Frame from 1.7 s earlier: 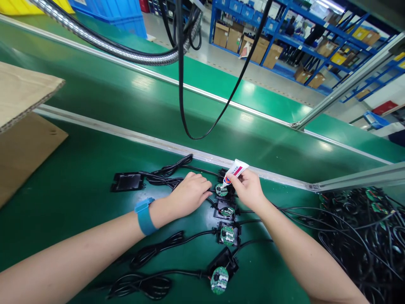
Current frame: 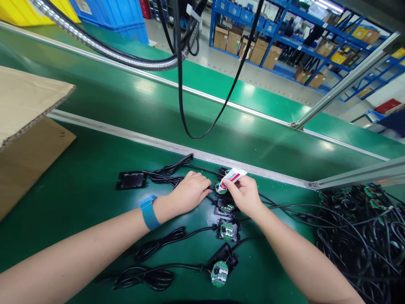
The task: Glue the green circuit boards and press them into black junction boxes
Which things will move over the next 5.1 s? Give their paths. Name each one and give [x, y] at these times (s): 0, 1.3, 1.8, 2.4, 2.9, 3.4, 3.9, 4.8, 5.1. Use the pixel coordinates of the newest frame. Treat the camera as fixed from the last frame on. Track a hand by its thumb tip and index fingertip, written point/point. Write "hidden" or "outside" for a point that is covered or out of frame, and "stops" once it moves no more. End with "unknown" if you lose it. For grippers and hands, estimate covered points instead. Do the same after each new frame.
white glue tube: [234, 176] hidden [295, 188] stops
black junction box with wired green circuit board: [221, 267] [221, 267] [224, 265] [229, 298] [227, 290] [225, 284] [225, 275] [227, 273] [228, 274]
left hand: [211, 190]/[209, 190] [193, 281]/[202, 264] [204, 275]/[207, 268] outside [216, 297]/outside [219, 291]/[210, 301] [220, 278]/[214, 271] [219, 274]/[216, 265] [219, 273]/[217, 264]

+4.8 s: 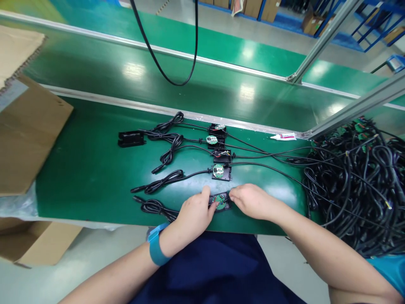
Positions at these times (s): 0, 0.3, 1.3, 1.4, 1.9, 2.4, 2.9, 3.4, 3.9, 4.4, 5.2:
left hand: [213, 202]/[211, 197] [214, 202]/[212, 196] [215, 203]/[212, 197] [215, 208]/[211, 197] [205, 206]/[206, 210] [206, 203]/[205, 212] [197, 206]/[204, 211] [197, 209]/[204, 210] [201, 208]/[204, 213] [204, 173]/[209, 168] [217, 171]/[216, 168]
right hand: [233, 197]/[236, 205] [235, 199]/[239, 209] [229, 211]/[221, 206] [225, 211]/[221, 206] [224, 210]/[218, 203] [225, 210]/[214, 200] [224, 209]/[213, 199] [220, 211]/[211, 201] [219, 213]/[210, 204] [236, 169]/[230, 166] [240, 178]/[236, 179]

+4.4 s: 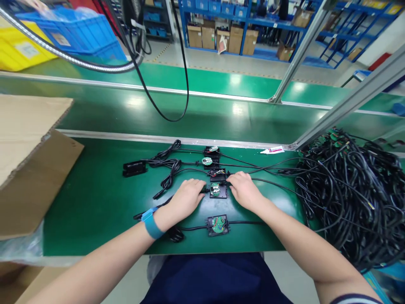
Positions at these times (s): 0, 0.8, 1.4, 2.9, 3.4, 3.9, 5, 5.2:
left hand: [202, 193]/[206, 187] [214, 189]/[213, 186] [215, 188]/[213, 183] [214, 196]/[215, 189] [214, 195]/[215, 187] [210, 193]/[208, 198] [205, 199]/[207, 202] [205, 201]/[204, 206]
right hand: [231, 185]/[226, 182] [235, 194]/[233, 195] [230, 197]/[230, 199] [231, 198]/[230, 200] [228, 204]/[222, 196] [224, 201]/[221, 198] [222, 201]/[214, 194] [222, 206]/[212, 200]

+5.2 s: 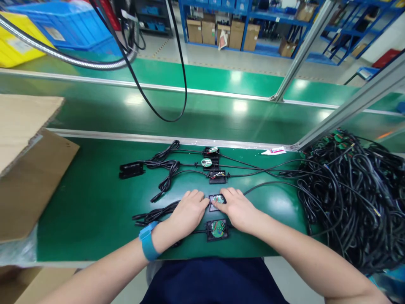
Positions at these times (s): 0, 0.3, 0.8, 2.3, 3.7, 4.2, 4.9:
left hand: [204, 204]/[203, 209] [203, 180]/[208, 178] [206, 178]/[209, 173] [214, 178]/[210, 173] [216, 177]/[214, 176] stops
right hand: [222, 209]/[211, 203] [230, 181]/[227, 176] [230, 183]/[230, 183] [228, 183]/[227, 186] [229, 180]/[226, 182] [231, 180]/[230, 183] [234, 181]/[227, 176]

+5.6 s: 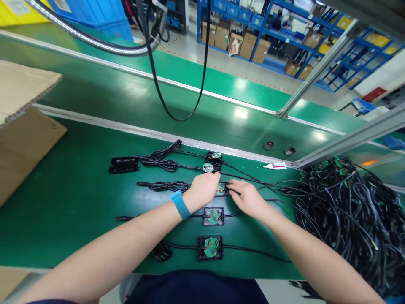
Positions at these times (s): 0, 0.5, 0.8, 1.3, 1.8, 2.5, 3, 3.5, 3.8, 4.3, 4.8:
black junction box with wired green circuit board: [221, 188] [219, 190] [220, 190] [220, 190] [220, 190] [221, 190] [218, 192] [217, 192] [215, 195] [219, 197] [219, 197]
left hand: [217, 186]/[216, 182] [217, 187]/[214, 182] [215, 191]/[209, 181] [210, 187]/[206, 193] [209, 188]/[208, 194] [219, 187]/[209, 192] [223, 187]/[210, 191] [208, 192]/[207, 195] [206, 195]/[206, 201] [196, 173]/[200, 162] [208, 164]/[206, 167]
right hand: [231, 191]/[225, 187] [221, 191]/[226, 183] [220, 192]/[225, 184] [222, 192]/[225, 183] [221, 193]/[224, 183] [221, 193]/[225, 185] [219, 188]/[225, 184] [213, 189]/[225, 182] [213, 190]/[224, 184] [224, 177]/[223, 173] [223, 178]/[218, 178]

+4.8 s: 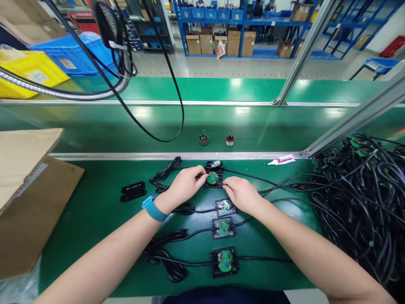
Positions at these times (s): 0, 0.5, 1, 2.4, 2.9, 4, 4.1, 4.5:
left hand: [207, 176]/[205, 179] [208, 176]/[206, 180] [210, 179]/[208, 182] [214, 182]/[210, 184] stops
right hand: [224, 186]/[221, 187] [227, 179]/[225, 180] [228, 181]/[226, 182] [226, 180]/[226, 184] [225, 180]/[224, 186] [227, 181]/[228, 184] [228, 182]/[228, 185] [218, 190]/[217, 188]

